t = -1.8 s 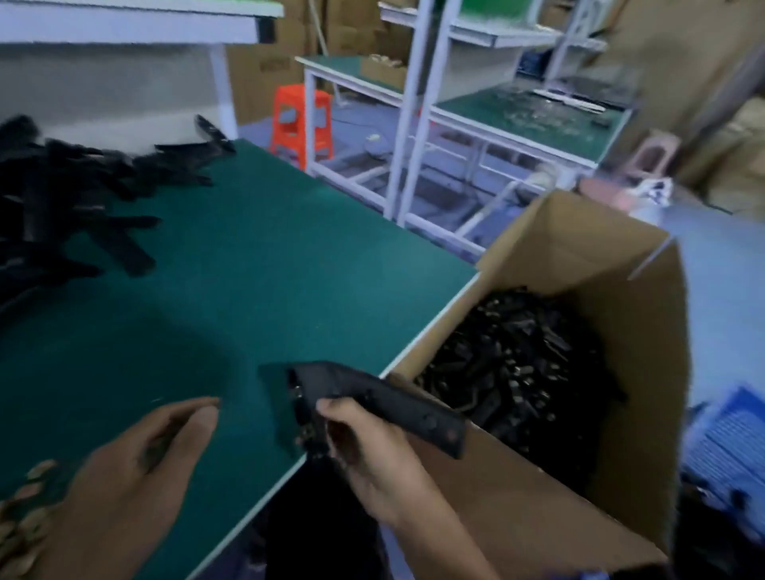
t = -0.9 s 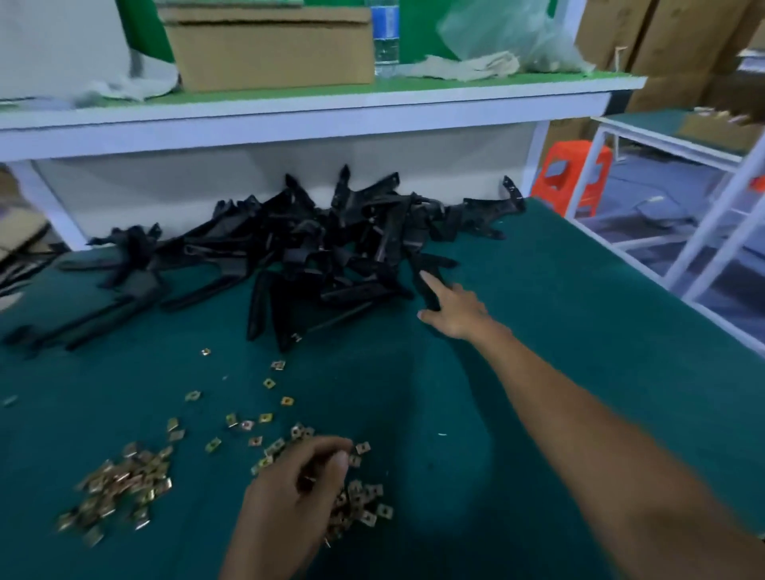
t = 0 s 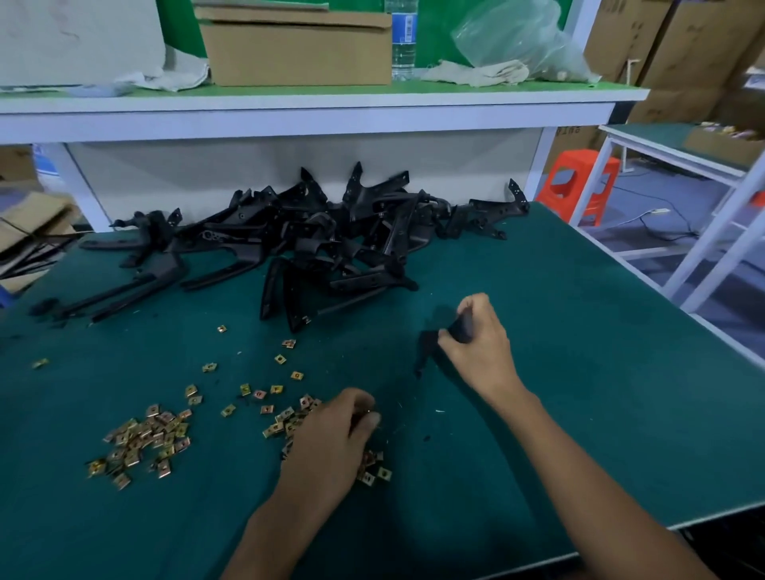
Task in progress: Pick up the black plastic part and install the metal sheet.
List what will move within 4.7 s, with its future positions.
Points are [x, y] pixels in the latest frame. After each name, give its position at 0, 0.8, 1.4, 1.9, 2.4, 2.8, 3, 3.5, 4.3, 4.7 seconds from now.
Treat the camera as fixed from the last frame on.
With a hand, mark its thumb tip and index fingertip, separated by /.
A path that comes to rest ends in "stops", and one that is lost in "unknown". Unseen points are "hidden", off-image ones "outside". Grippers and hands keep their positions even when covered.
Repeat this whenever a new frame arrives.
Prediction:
black angled plastic part: [452, 332] [466, 406] [466, 414] [462, 413] [449, 402] [453, 401] [452, 403] [457, 401] [450, 404] [447, 405]
small brass metal clip: hidden [382, 405] [389, 421] [385, 419] [386, 402] [389, 407] [389, 411] [396, 405] [393, 420] [389, 427]
left hand: [375, 409]/[376, 404] [376, 410]/[374, 397] [387, 424]/[382, 408] [388, 426]/[378, 412] [326, 393]/[338, 386] [310, 397]/[317, 388] [318, 404]/[338, 395] [314, 390]/[317, 388] [358, 401]/[362, 392] [367, 384]/[378, 402]
right hand: [446, 334]/[461, 324] [422, 399]/[442, 388] [422, 405]/[442, 396] [416, 406]/[435, 400] [409, 390]/[419, 381] [411, 393]/[419, 381] [410, 396]/[417, 384] [414, 394]/[424, 383] [409, 399]/[412, 381] [406, 400]/[408, 380]

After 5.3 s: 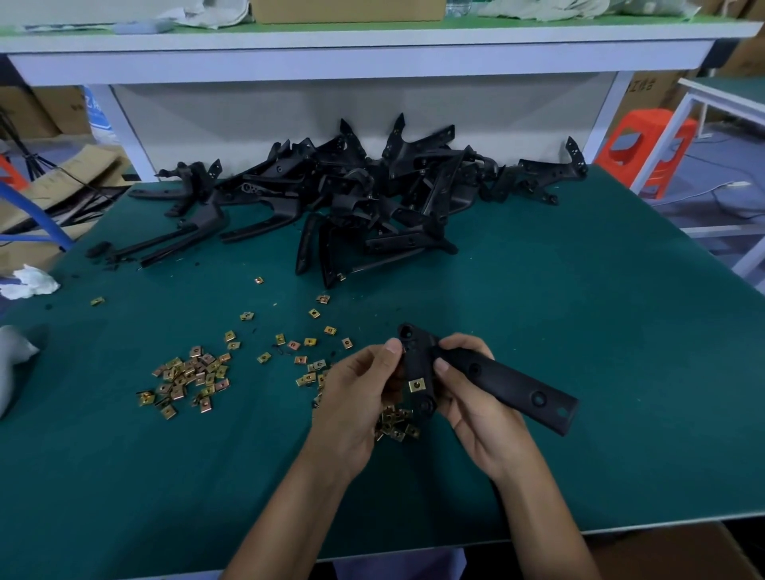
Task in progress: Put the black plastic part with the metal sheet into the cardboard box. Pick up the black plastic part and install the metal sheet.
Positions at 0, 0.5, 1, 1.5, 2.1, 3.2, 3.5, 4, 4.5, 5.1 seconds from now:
black angled plastic part: [479, 372] [494, 390] hidden hidden hidden hidden hidden hidden hidden hidden
black angled plastic part: [403, 242] [403, 242] [403, 242] [403, 242] [400, 239] [479, 325] [480, 346] [483, 348] [476, 345] [473, 351]
left hand: [397, 343]/[412, 360] [426, 357]/[433, 375] [519, 410]/[535, 420] [417, 390]/[437, 389] [383, 401]/[381, 387] [349, 355]/[364, 353] [354, 351]/[363, 350] [345, 354]/[344, 345] [374, 368]/[385, 355] [400, 374]/[390, 350]
right hand: [435, 363]/[441, 344] [450, 382]/[470, 355] outside [577, 354]/[576, 337] [392, 267]/[386, 256] [492, 296]/[456, 325] [490, 321]/[447, 335] [496, 324]/[439, 339] [465, 323]/[442, 313] [428, 351]/[442, 328]

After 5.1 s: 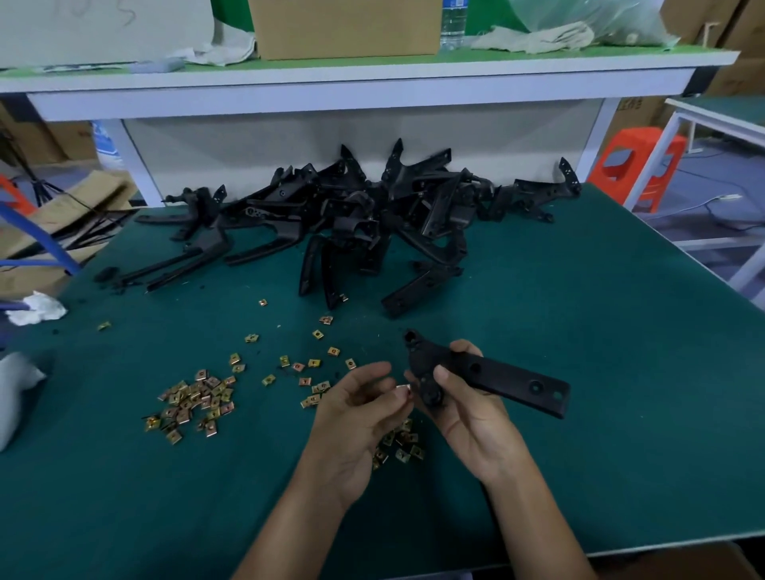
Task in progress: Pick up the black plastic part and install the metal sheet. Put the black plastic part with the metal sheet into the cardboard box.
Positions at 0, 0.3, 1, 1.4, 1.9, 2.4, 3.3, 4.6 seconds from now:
small brass metal clip: [403, 387] [413, 382] [421, 382] [437, 374] [436, 380] [438, 387] [434, 396] hidden
left hand: [404, 395]/[394, 370] [414, 392]/[401, 371] [410, 384]/[399, 374] [406, 399]/[401, 387] [392, 400]/[393, 397] [391, 368]/[397, 365] [414, 376]/[411, 363] [462, 431]/[476, 420]
right hand: [431, 372]/[444, 348] [431, 371]/[445, 345] [431, 371]/[447, 349] [450, 360]/[459, 344] [447, 364]/[457, 347] [445, 365]/[455, 352] [439, 370]/[448, 350] [718, 498]/[719, 486]

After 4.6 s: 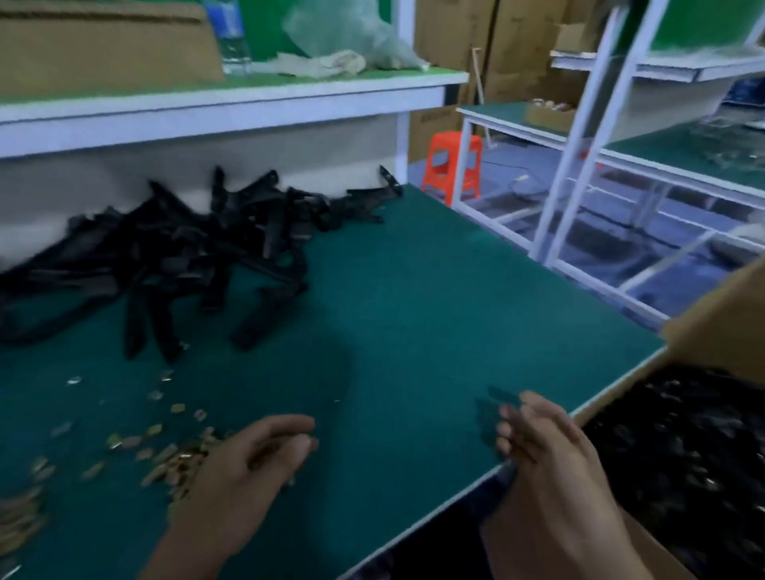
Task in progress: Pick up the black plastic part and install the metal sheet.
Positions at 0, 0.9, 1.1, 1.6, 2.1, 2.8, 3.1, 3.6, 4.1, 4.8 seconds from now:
pile of black plastic parts: [185, 251] [198, 247] [192, 253] [204, 282] [185, 296] stops
black angled plastic part: hidden hidden hidden hidden [155, 354] [315, 384] [355, 382] [328, 396] [320, 406] [312, 419]
small brass metal clip: hidden hidden hidden hidden hidden hidden hidden [222, 428] [240, 435] hidden
left hand: [306, 442]/[317, 426] [47, 226]/[31, 241] [111, 229]/[104, 238] [174, 243]/[171, 244] [163, 374]/[136, 361] [248, 408]/[282, 435] [257, 464]/[260, 452] [214, 437]/[222, 419] [237, 440]/[243, 430] [227, 435]/[237, 420]
right hand: [516, 413]/[514, 404] [301, 190]/[312, 190] [241, 190]/[249, 191] [222, 198]/[233, 216] [283, 412]/[266, 405] [308, 378]/[288, 372] [346, 381]/[327, 363] [289, 408]/[289, 389] [278, 427]/[280, 405] [254, 449]/[262, 429]

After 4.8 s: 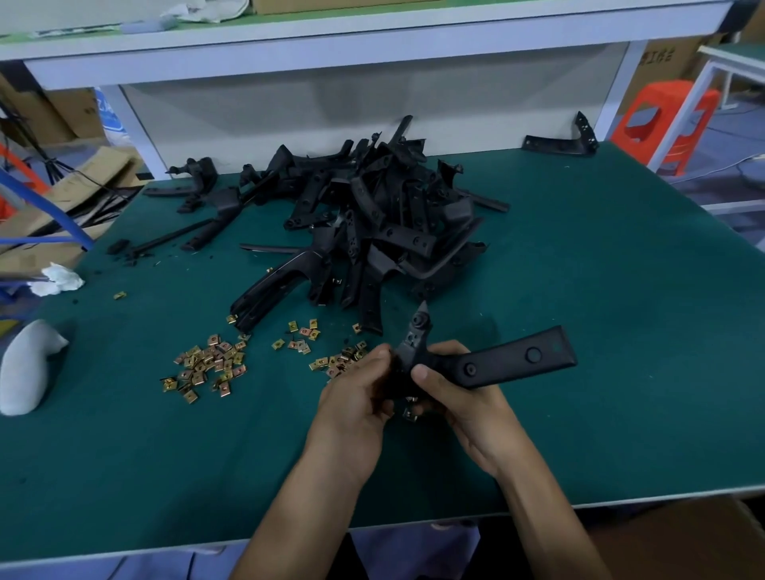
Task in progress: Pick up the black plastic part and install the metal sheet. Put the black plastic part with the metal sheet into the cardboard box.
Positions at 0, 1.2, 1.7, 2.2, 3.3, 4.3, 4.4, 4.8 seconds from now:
black angled plastic part: [470, 367] [482, 361] [485, 359] [506, 353] [475, 362] hidden hidden hidden
small brass metal clip: hidden [405, 353] [413, 362] [442, 342] [422, 394] hidden hidden hidden
left hand: [388, 354]/[397, 344] [398, 352]/[400, 356] [404, 360]/[413, 358] [417, 400]/[413, 398] [403, 351]/[402, 335] unknown
right hand: [414, 375]/[419, 359] [432, 363]/[434, 348] [431, 359]/[439, 350] [467, 338]/[461, 338] [433, 359]/[431, 372] unknown

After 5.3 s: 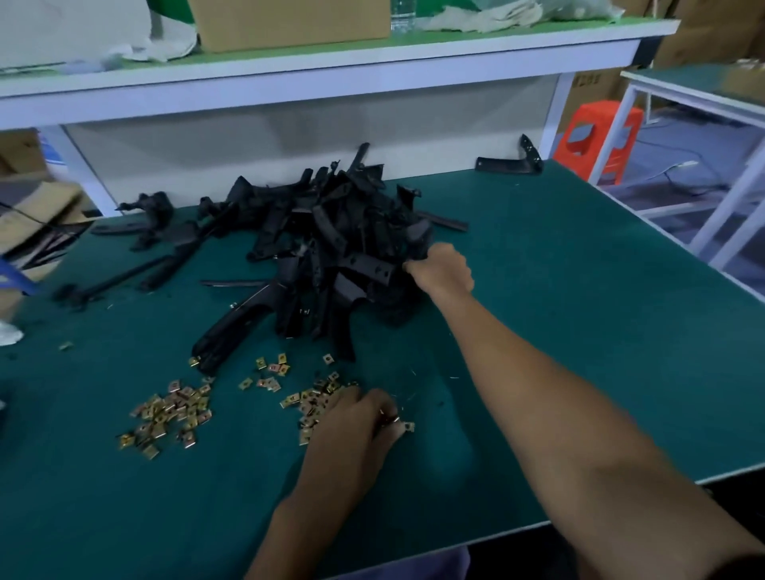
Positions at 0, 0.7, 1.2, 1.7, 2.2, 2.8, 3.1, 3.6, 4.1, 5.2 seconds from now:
black angled plastic part: [412, 273] [491, 334] [466, 391] [457, 389] [492, 380] [469, 387] [467, 387] [463, 394] hidden hidden
black angled plastic part: [402, 305] [402, 305] [402, 305] [402, 305] [402, 305] [402, 305] [402, 305] [402, 305] [402, 305] [469, 299]
small brass metal clip: hidden hidden [402, 414] [403, 419] [443, 382] [429, 420] [423, 422] [410, 435] hidden hidden
left hand: [404, 421]/[394, 413] [377, 391]/[390, 387] [394, 417]/[403, 409] [401, 419]/[393, 403] [410, 428]/[406, 414] [398, 384]/[398, 371] [402, 388]/[391, 372] [405, 390]/[401, 381] [441, 446]/[431, 423] [381, 417]/[399, 420]
right hand: [409, 264]/[425, 268] [493, 302]/[456, 314] [428, 395]/[445, 370] [412, 401]/[431, 376] [456, 372]/[471, 370] [434, 390]/[441, 375] [429, 394]/[434, 376] [417, 404]/[423, 382] outside [465, 304]/[474, 305]

